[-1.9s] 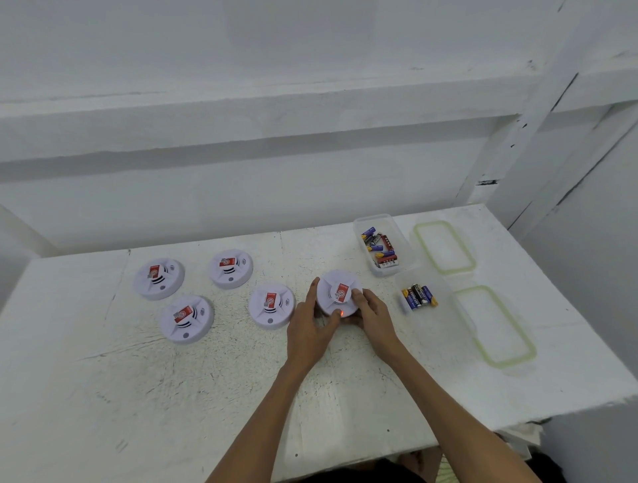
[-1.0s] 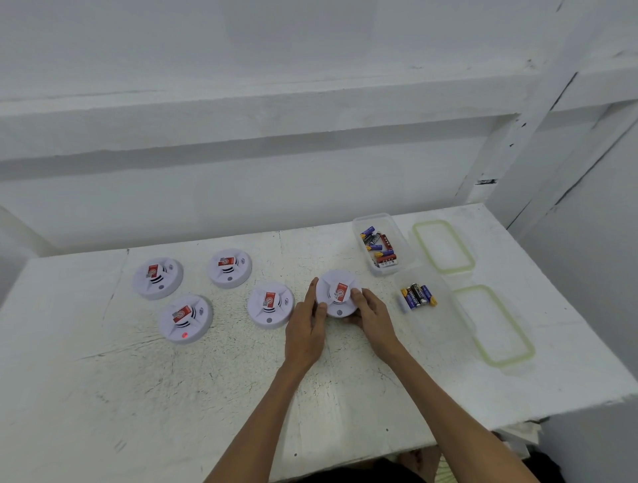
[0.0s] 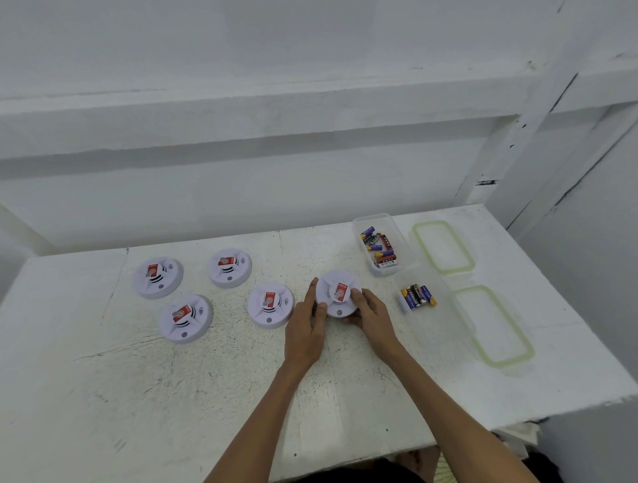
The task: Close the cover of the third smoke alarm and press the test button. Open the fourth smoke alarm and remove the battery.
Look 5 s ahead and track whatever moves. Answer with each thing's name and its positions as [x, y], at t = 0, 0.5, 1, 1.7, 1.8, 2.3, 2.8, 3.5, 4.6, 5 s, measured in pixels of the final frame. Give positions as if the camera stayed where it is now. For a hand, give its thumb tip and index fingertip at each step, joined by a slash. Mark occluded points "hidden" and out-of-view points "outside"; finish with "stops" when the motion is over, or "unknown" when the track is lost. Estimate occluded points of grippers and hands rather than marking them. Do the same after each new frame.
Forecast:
white round smoke alarm: [338, 293] [337, 293] [338, 293] [338, 293] [338, 294] [337, 292] [300, 252] [284, 259] stops
white round smoke alarm: [184, 318] [184, 318] [184, 318] [184, 318] [184, 318] [184, 318] [184, 318] [184, 318] [189, 315] [228, 276]
left hand: [323, 302]/[314, 280] [324, 301]/[315, 279] [323, 302]/[314, 280] [322, 302]/[315, 280] [323, 302]/[315, 281] [322, 301]/[314, 279] [284, 253]/[279, 251] [258, 270]/[255, 255] [199, 330]/[162, 290] [238, 291]/[214, 258]
right hand: [354, 291]/[344, 290] [353, 290]/[344, 289] [353, 291]/[344, 290] [353, 291]/[344, 291] [354, 291]/[344, 291] [352, 290]/[342, 291] [312, 246]/[318, 249] [289, 258]/[292, 244] [198, 332]/[198, 287] [240, 286]/[254, 282]

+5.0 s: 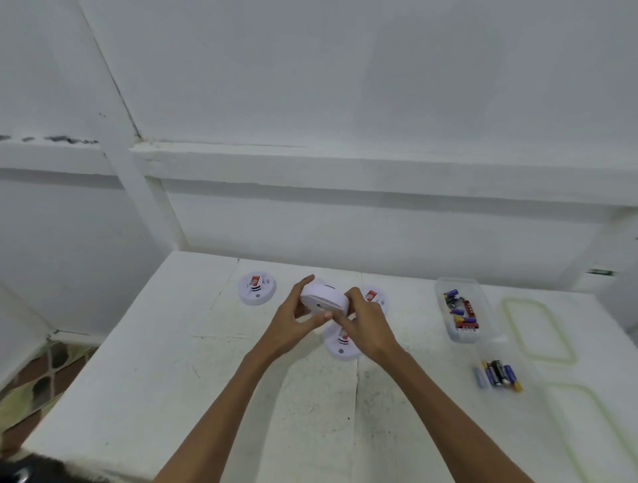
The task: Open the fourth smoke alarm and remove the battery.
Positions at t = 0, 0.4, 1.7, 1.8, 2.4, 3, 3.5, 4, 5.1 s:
white round smoke alarm: [324, 298] [370, 299] [400, 320] [402, 320] [404, 356] stops
white round alarm cover plate: hidden [374, 294] [404, 317] [406, 317] [407, 352] [404, 351] [405, 350] [425, 342] hidden
left hand: [329, 313]/[315, 280] [383, 324]/[363, 279] [408, 347]/[399, 297] [411, 347]/[396, 294] [413, 379]/[403, 338] [415, 378]/[386, 333] [407, 381]/[393, 334] [407, 380]/[395, 330] [418, 378]/[388, 334]
right hand: [331, 309]/[343, 309] [380, 297]/[390, 297] [398, 330]/[410, 301] [399, 331]/[413, 301] [397, 365]/[414, 342] [397, 363]/[415, 340] [396, 361]/[418, 345] [414, 347]/[435, 337] [398, 360]/[422, 349]

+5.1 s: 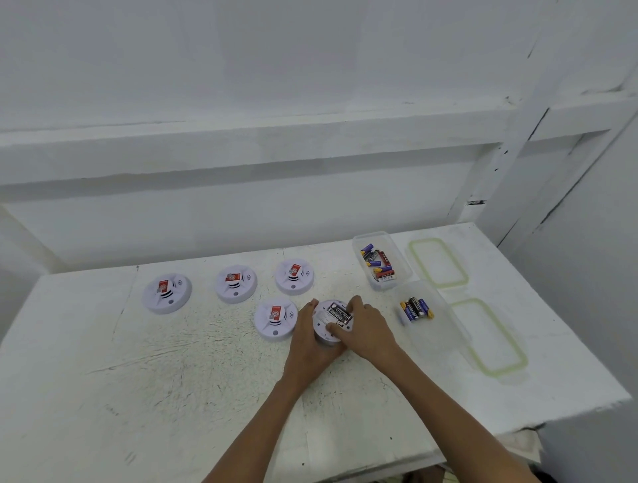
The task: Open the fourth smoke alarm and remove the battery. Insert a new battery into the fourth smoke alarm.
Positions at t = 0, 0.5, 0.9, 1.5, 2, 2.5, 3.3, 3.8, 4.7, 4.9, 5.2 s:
white round smoke alarm: [333, 321] [333, 321] [334, 321] [337, 321] [349, 319] stops
black battery: [342, 311] [342, 311] [342, 314] [345, 305] [414, 292] [411, 303] [408, 309] stops
pair of black batteries: [338, 315] [338, 315] [338, 315] [338, 315] [338, 315] [338, 315] [338, 315] [359, 314] stops
left hand: [349, 337]/[316, 304] [342, 338]/[318, 304] [348, 334]/[321, 301] [355, 333]/[335, 303] [358, 336]/[342, 300] [362, 336]/[333, 299] [357, 325]/[330, 302] [357, 327]/[336, 300] [357, 340]/[334, 306] [359, 339]/[335, 307] [361, 334]/[337, 302]
right hand: [329, 326]/[348, 309] [343, 308]/[345, 306] [345, 305]/[344, 300] [340, 304]/[343, 301] [404, 292]/[403, 285] [409, 308]/[406, 302] [362, 317]/[361, 314] [363, 322]/[361, 311] [361, 329]/[357, 312] [357, 330]/[350, 313] [366, 333]/[353, 318]

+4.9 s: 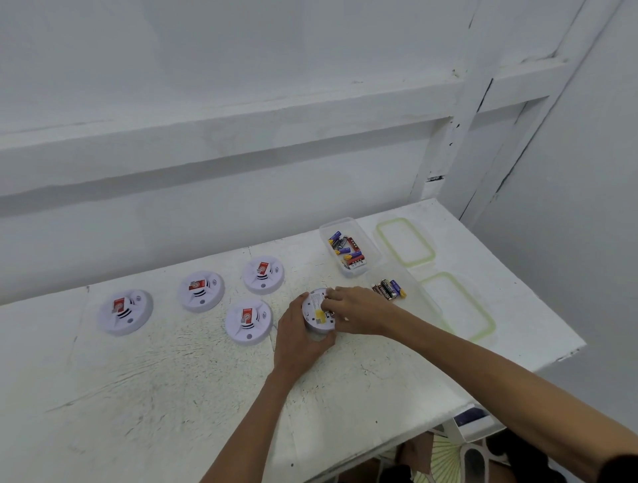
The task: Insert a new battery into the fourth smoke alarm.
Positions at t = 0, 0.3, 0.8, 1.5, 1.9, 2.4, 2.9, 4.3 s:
pair of black batteries: [330, 302] [330, 302] [384, 282] [381, 276] [379, 293] stops
blue and yellow battery: hidden hidden hidden hidden hidden [345, 247] [342, 244] [333, 297]
right hand: [332, 319]/[324, 304] [341, 321]/[326, 309] [390, 268]/[385, 264] [378, 267]/[382, 273] [359, 254]/[348, 253] [348, 261]/[344, 258] [340, 249]/[340, 245] [349, 243]/[348, 248]

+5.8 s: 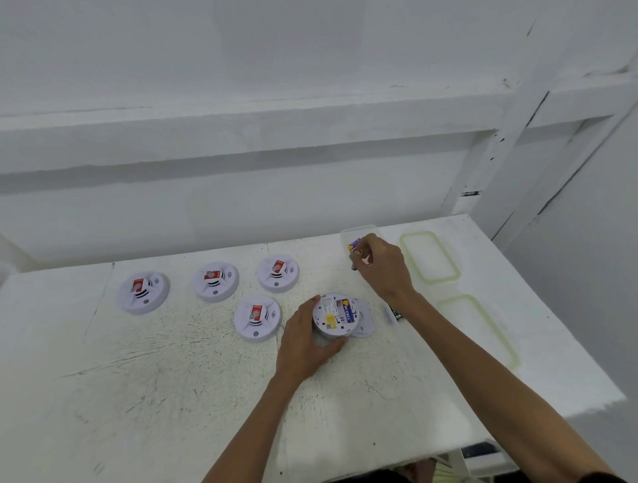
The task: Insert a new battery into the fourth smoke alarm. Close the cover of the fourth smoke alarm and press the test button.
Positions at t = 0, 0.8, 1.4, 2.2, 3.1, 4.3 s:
white round smoke alarm: [335, 316] [334, 316] [333, 316] [322, 315] [317, 310] [319, 310]
white round alarm cover plate: [366, 319] [366, 319] [366, 319] [354, 331] [348, 314] [348, 295]
blue and yellow battery: [356, 257] [340, 317] [319, 315] stops
left hand: [348, 335]/[325, 299] [347, 336]/[323, 299] [348, 335]/[319, 301] [340, 330]/[304, 298] [334, 320]/[310, 296] [328, 325]/[299, 295]
right hand: [356, 255]/[359, 252] [345, 326]/[343, 319] [343, 326]/[342, 294] [348, 298]/[342, 286] [338, 317]/[366, 296] [358, 292]/[358, 280]

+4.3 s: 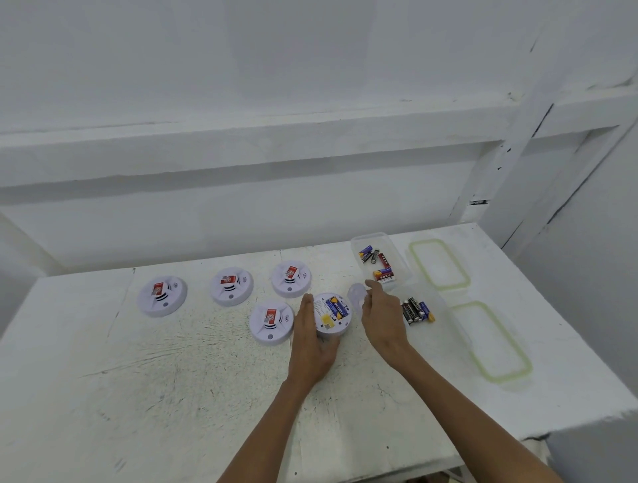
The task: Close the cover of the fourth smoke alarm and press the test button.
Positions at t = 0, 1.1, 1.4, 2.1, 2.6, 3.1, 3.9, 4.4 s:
white round smoke alarm: [331, 314] [337, 323] [339, 320] [342, 321] [344, 321] [345, 321] [339, 322] [340, 323]
white round alarm cover plate: [360, 298] [342, 316] stops
left hand: [340, 328]/[311, 298] [352, 342]/[320, 305] [359, 339]/[329, 296] [360, 336]/[334, 301] [360, 339]/[334, 305] [358, 340]/[331, 306] [357, 342]/[330, 301] [349, 346]/[326, 310]
right hand: [369, 296]/[368, 284] [334, 319]/[346, 303] [334, 319]/[345, 294] [336, 326]/[352, 287] [343, 331]/[358, 308] [340, 331]/[361, 311] [328, 329]/[344, 304] [331, 328]/[342, 305]

